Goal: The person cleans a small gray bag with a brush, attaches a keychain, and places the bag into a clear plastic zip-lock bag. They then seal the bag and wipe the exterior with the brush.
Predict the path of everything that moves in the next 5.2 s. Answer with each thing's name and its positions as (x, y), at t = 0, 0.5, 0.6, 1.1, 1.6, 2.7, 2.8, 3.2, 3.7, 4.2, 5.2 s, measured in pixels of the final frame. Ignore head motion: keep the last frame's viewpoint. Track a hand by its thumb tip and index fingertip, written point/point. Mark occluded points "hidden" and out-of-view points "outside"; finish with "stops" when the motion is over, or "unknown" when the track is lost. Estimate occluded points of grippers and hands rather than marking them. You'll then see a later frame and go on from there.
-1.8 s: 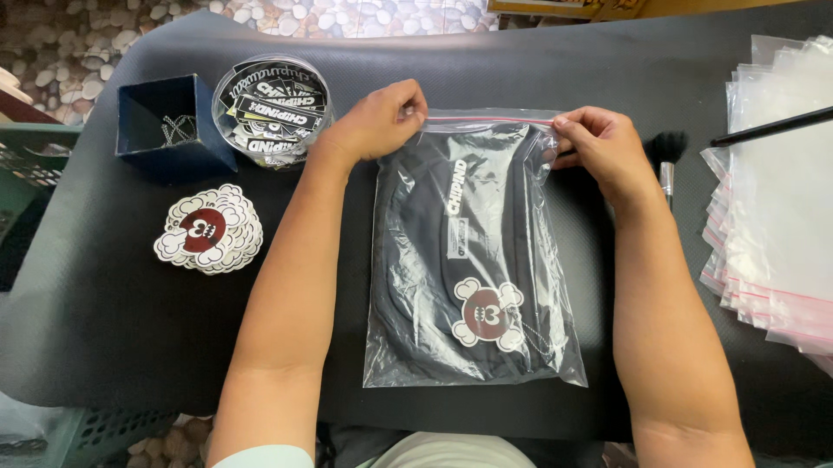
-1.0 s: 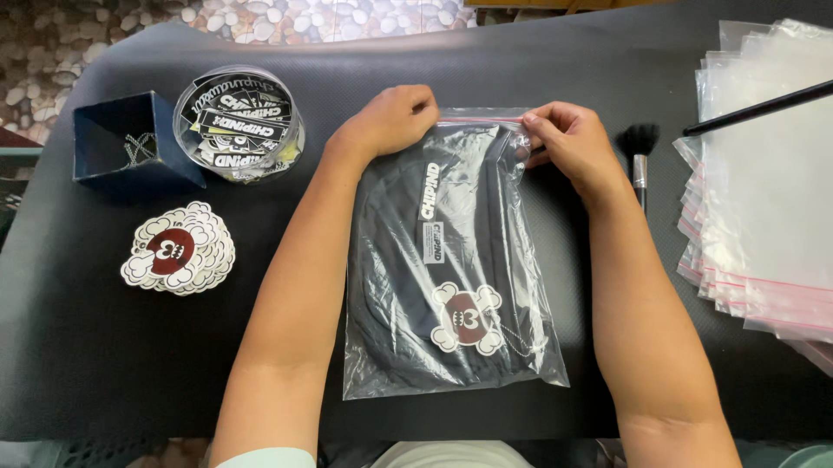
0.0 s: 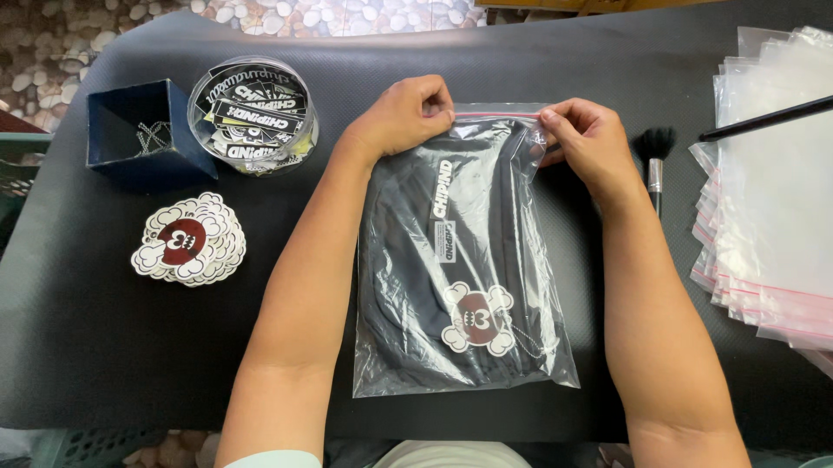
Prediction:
clear zip-lock bag containing gray pouch: (462, 248) (462, 247) (461, 247) (461, 246) (463, 259) (462, 273) stops
left hand: (447, 116)/(446, 120) (451, 115)/(448, 119) (454, 112)/(452, 118) (458, 112)/(456, 118) (471, 122)/(471, 127) (482, 139)/(480, 125) (478, 134)/(478, 142) (477, 133)/(480, 142) (484, 136)/(481, 141) (482, 134)/(481, 138) (482, 143)/(481, 137)
right hand: (543, 112)/(538, 124) (547, 103)/(536, 98) (533, 112)/(522, 108) (529, 114)/(528, 112) (560, 105)/(558, 79) (523, 140)/(516, 110) (523, 140)/(514, 113) (524, 139)/(518, 113) (522, 138)/(519, 117) (513, 143)/(505, 112) (503, 139)/(500, 110)

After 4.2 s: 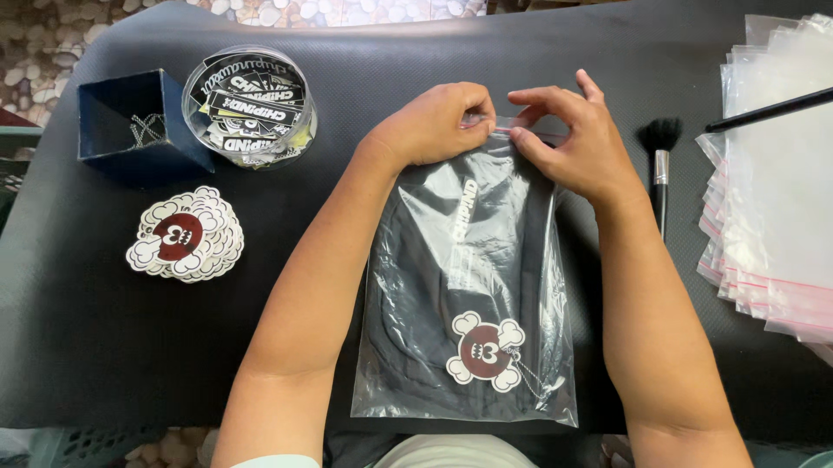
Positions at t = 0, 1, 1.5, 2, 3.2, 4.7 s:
clear zip-lock bag containing gray pouch: (466, 268) (466, 270) (465, 272) (466, 270) (471, 259) (475, 252)
left hand: (486, 126)/(485, 130) (486, 135)/(485, 128) (486, 133)/(482, 134) (487, 132)/(487, 135) (484, 117)/(480, 125) (431, 107)/(434, 118)
right hand: (517, 135)/(509, 102) (508, 131)/(505, 100) (503, 133)/(500, 101) (530, 132)/(519, 100) (553, 112)/(563, 70) (565, 111)/(568, 82)

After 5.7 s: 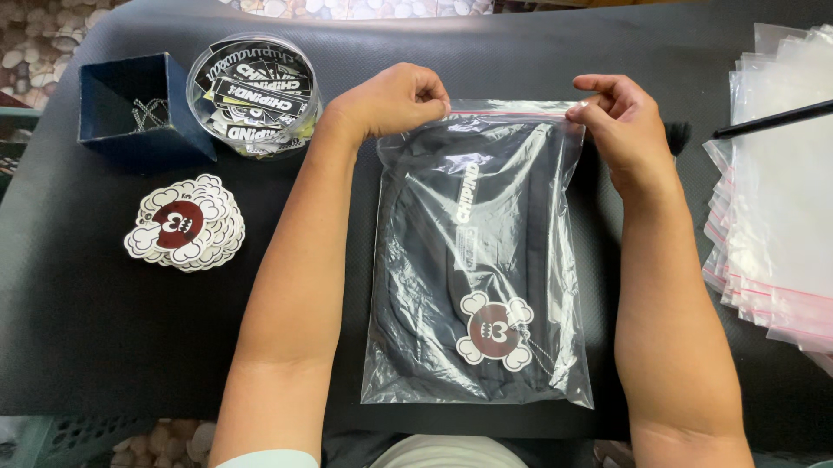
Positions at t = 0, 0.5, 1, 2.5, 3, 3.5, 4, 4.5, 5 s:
left hand: (443, 109)/(443, 118) (446, 108)/(443, 117) (442, 106)/(444, 111) (450, 86)/(443, 107) (468, 103)/(468, 110) (469, 100)/(467, 108) (464, 96)/(463, 99) (484, 95)/(469, 105) (482, 98)/(477, 106)

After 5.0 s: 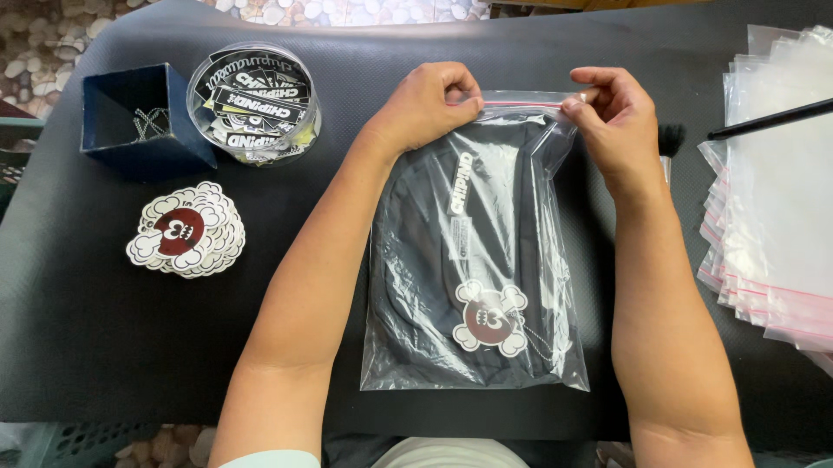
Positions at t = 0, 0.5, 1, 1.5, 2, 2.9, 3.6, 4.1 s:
black makeup brush: (666, 169) (666, 169) (666, 169) (666, 169) (666, 169) (639, 226) (529, 205) (585, 202)
left hand: (477, 103)/(472, 110) (430, 101)/(431, 112) (407, 98)/(419, 107) (406, 98)/(417, 106) (398, 91)/(411, 96) (420, 79)/(408, 67) (407, 115)/(404, 104) (410, 127)/(398, 114)
right hand: (568, 100)/(575, 76) (574, 102)/(579, 76) (574, 112)/(577, 90) (568, 110)/(571, 91) (574, 110)/(578, 90) (646, 151)/(668, 134) (599, 204)/(602, 190) (629, 198)/(628, 183)

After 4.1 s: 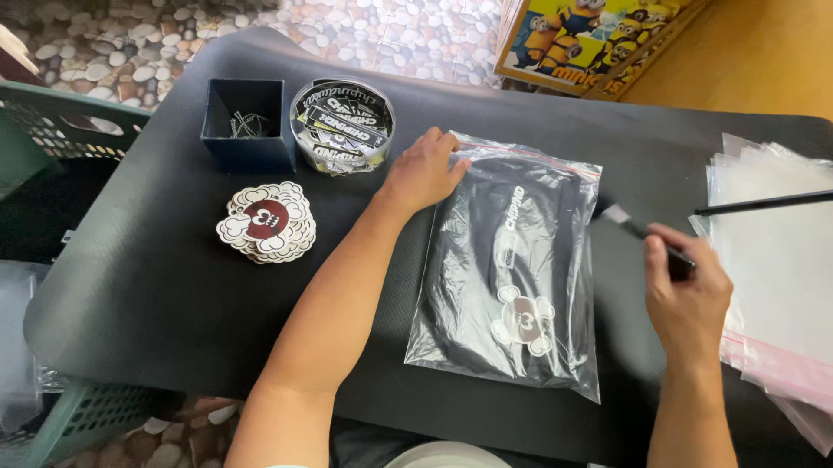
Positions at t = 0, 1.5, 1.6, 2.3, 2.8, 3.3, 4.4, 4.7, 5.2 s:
clear zip-lock bag containing gray pouch: (510, 263) (508, 264) (508, 264) (515, 264) (580, 298) (616, 227) (505, 275) stops
black makeup brush: (640, 233) (670, 245) (670, 245) (670, 245) hidden hidden (614, 230) (630, 221) (687, 229)
left hand: (468, 163)/(456, 151) (466, 160)/(445, 160) (465, 160)/(444, 162) (470, 166)/(454, 169) (498, 191)/(487, 192) (507, 143)/(509, 173) (459, 149)/(460, 153) (452, 144)/(454, 146) (452, 144)/(450, 139)
right hand: (655, 241)/(653, 230) (615, 276)/(622, 264) (606, 271)/(611, 262) (591, 255)/(593, 261) (628, 269)/(645, 246) (609, 208)/(662, 133) (641, 264)/(636, 246) (646, 250)/(648, 233) (693, 243)/(707, 240)

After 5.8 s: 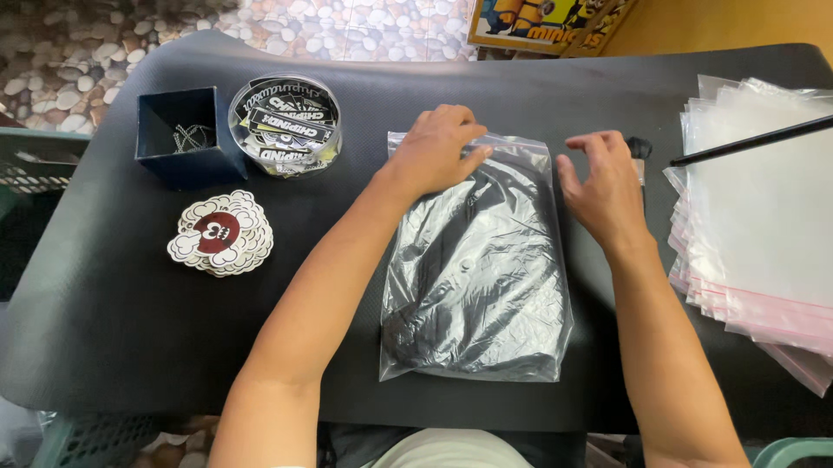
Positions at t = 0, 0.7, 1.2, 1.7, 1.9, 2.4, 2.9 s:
left hand: (482, 152)/(478, 142) (487, 142)/(477, 141) (483, 138)/(475, 135) (472, 129)/(469, 139) (478, 132)/(472, 138) stops
right hand: (562, 161)/(571, 148) (534, 139)/(541, 142) (547, 128)/(549, 131) stops

